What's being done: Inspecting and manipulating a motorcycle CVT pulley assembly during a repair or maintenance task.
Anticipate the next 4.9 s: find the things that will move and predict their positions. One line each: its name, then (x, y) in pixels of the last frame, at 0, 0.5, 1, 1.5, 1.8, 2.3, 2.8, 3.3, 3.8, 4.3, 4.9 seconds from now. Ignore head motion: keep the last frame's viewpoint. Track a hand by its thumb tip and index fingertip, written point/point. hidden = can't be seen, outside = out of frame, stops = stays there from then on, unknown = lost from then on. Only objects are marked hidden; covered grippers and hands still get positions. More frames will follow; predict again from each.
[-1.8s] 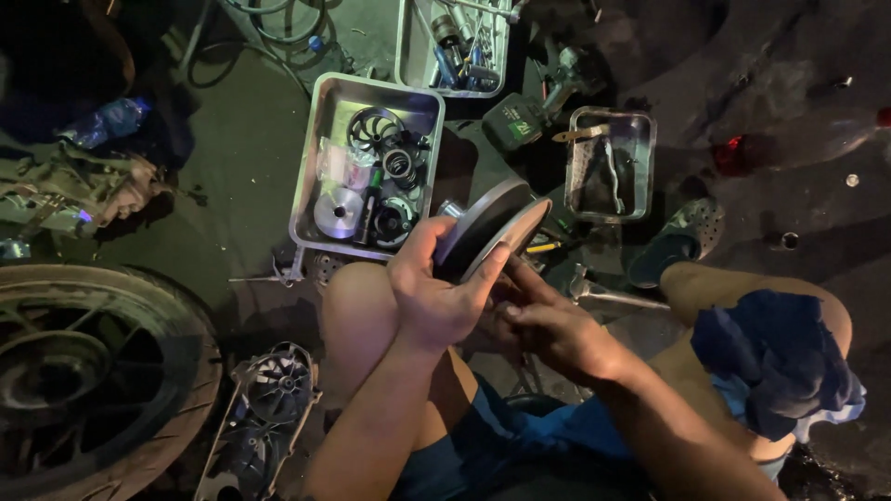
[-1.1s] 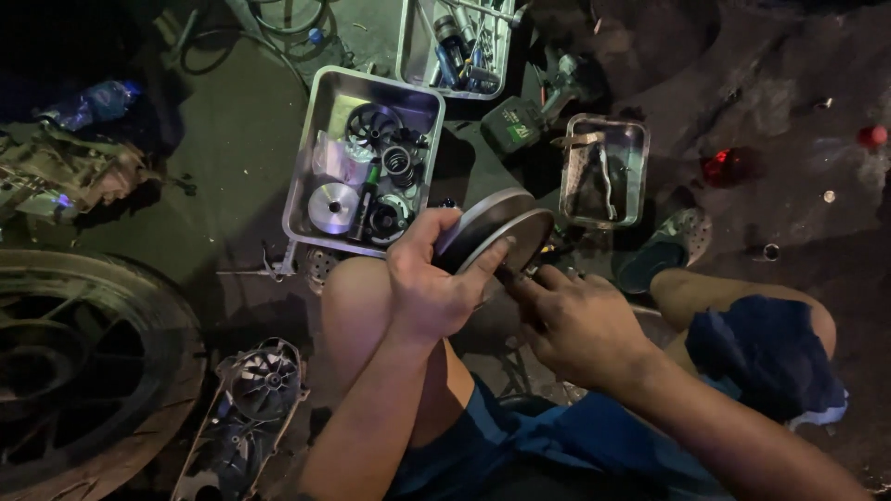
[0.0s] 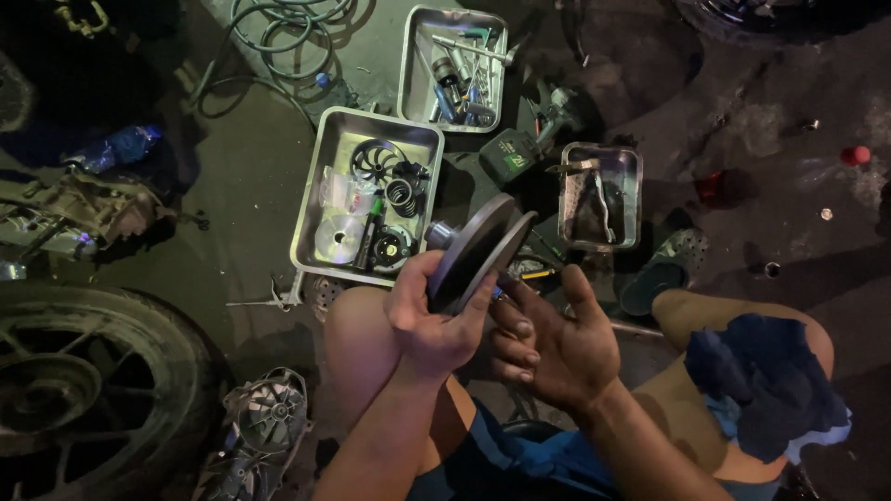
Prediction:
metal CVT pulley assembly: (479, 256) (480, 258) (488, 258) (489, 258) (486, 257) (484, 259) (484, 258) (489, 261) stops
left hand: (489, 267)/(455, 265) (490, 267)/(451, 262) (504, 266)/(460, 258) (496, 266)/(456, 258) (492, 267)/(454, 266) (488, 275)/(453, 272) (488, 290)/(455, 280) (493, 269)/(454, 263) (507, 271)/(470, 263) (506, 276)/(465, 270) (495, 286)/(458, 276)
right hand: (578, 265)/(509, 284) (503, 329)/(488, 289) (500, 319)/(483, 266) (502, 326)/(488, 274) (527, 310)/(485, 270) (575, 273)/(526, 283) (587, 272)/(497, 273) (507, 343)/(500, 279) (512, 344)/(507, 301) (560, 303)/(532, 297) (566, 317)/(493, 280)

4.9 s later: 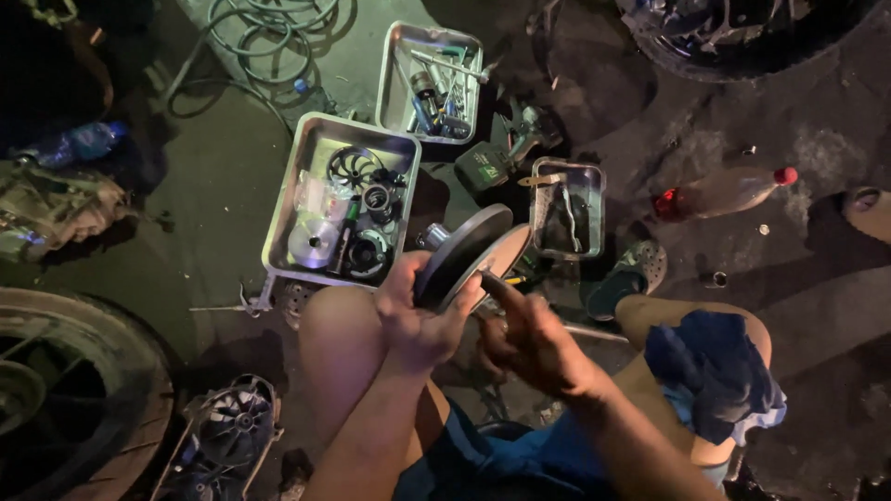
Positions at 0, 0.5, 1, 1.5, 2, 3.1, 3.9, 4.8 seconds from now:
metal CVT pulley assembly: (471, 259) (474, 274) (475, 260) (475, 249) (496, 273) (482, 253) (383, 228) (286, 302)
left hand: (474, 277)/(439, 268) (478, 266)/(450, 256) (486, 267)/(453, 261) (478, 264)/(446, 257) (500, 274)/(477, 256) (477, 251)/(456, 248) (376, 224)/(352, 226) (243, 330)/(228, 321)
right hand: (539, 304)/(471, 275) (493, 332)/(496, 295) (489, 334)/(479, 282) (571, 264)/(482, 263) (502, 347)/(492, 296) (605, 294)/(537, 287) (536, 255)/(542, 238) (420, 252)/(421, 239)

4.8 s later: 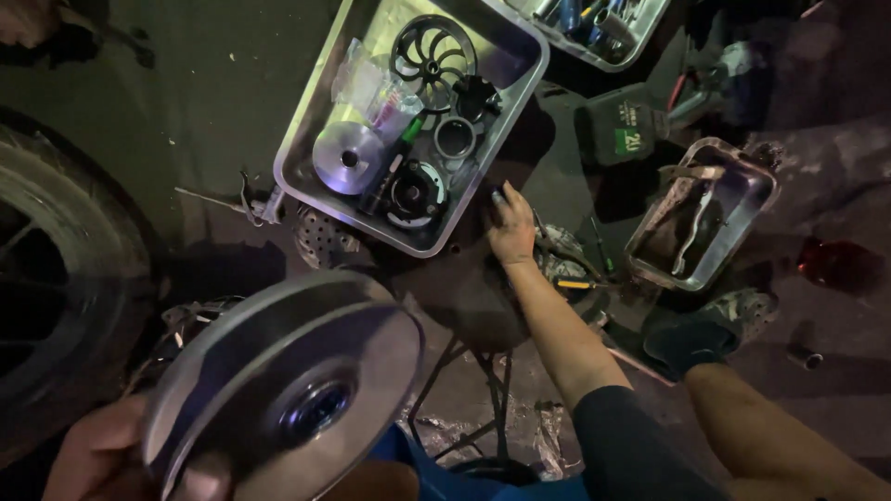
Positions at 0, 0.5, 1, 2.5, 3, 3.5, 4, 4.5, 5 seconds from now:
metal CVT pulley assembly: (290, 390) (291, 394) hidden (383, 385) (381, 384) (342, 380) (288, 379) (314, 405) (447, 393)
left hand: (212, 464)/(192, 424) (185, 477)/(205, 422) unknown
right hand: (485, 207)/(493, 191) (499, 201)/(502, 181) (501, 195)/(503, 185) (509, 191)/(514, 175) (509, 183)/(515, 172) (502, 190)/(517, 157) (500, 199)/(539, 148) (664, 226)/(654, 248) outside

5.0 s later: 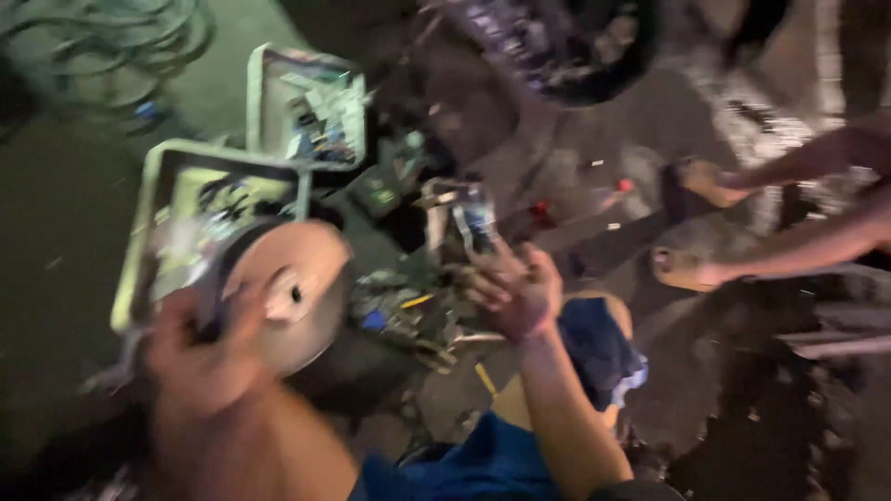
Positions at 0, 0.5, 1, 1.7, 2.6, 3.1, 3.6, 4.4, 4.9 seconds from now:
metal CVT pulley assembly: (278, 295) (359, 267) (399, 258) (405, 257) (400, 268) (403, 276) (399, 281) (396, 271) (401, 271)
left hand: (245, 286)/(217, 296) (348, 271)/(322, 283) (396, 276)/(366, 282) (407, 277)/(377, 282) (403, 282)/(373, 283) (397, 283)/(363, 279) (390, 282)/(361, 282) (393, 287)/(359, 286) (398, 284)/(369, 282)
right hand: (527, 247)/(493, 245) (533, 293)/(474, 267) (486, 297)/(438, 291) (481, 295)/(415, 269) (448, 286)/(401, 285) (430, 305)/(416, 308) (431, 330)/(427, 317) (455, 288)/(450, 323) (445, 288)/(414, 300)

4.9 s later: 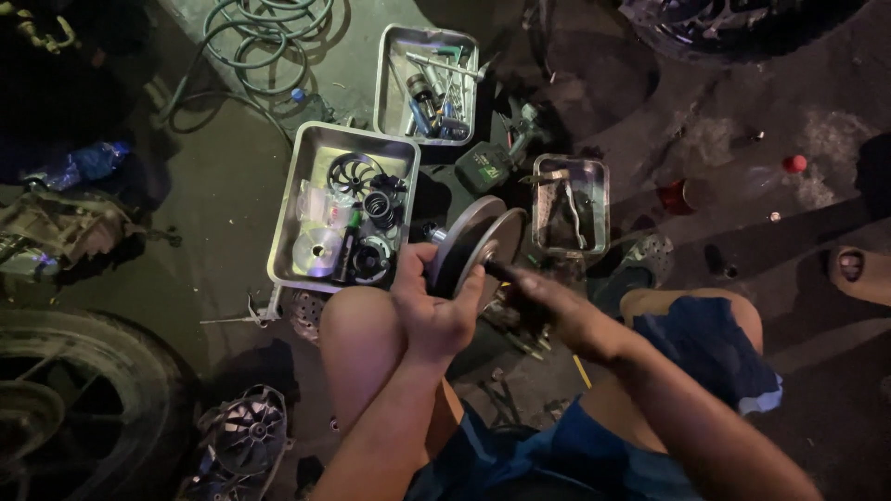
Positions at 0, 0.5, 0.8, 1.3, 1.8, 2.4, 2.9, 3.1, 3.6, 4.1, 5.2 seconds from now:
metal CVT pulley assembly: (477, 252) (478, 258) (476, 259) (481, 260) (482, 263) (481, 251) (482, 249) (481, 255) (485, 277) (478, 252) (485, 270)
left hand: (474, 265)/(445, 261) (480, 282)/(448, 277) (479, 292)/(442, 291) (480, 295)/(445, 290) (475, 285)/(444, 283) (482, 279)/(457, 275) (478, 277)/(448, 271) (477, 274)/(448, 268) (480, 274)/(460, 264) (477, 272)/(450, 268) (484, 298)/(466, 296)
right hand: (520, 274)/(490, 282) (575, 258)/(506, 283) (574, 246)/(495, 277) (574, 257)/(486, 264) (500, 322)/(486, 284) (544, 275)/(492, 267) (517, 294)/(488, 270) (511, 315)/(501, 273) (493, 344)/(502, 307) (565, 263)/(492, 278) (513, 325)/(503, 282)

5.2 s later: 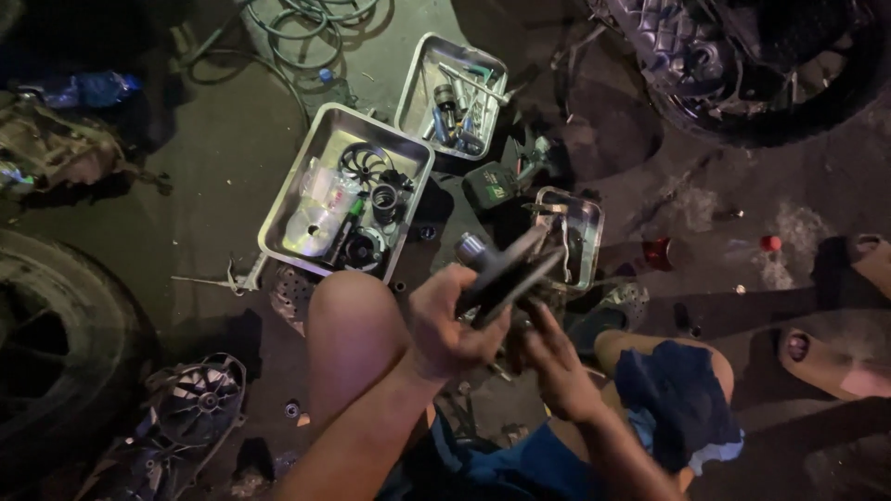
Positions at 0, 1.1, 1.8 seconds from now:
left hand: (500, 300)/(482, 295) (498, 292)/(475, 290) (495, 286)/(469, 283)
right hand: (512, 335)/(506, 293) (600, 288)/(514, 289) (583, 303)/(507, 290)

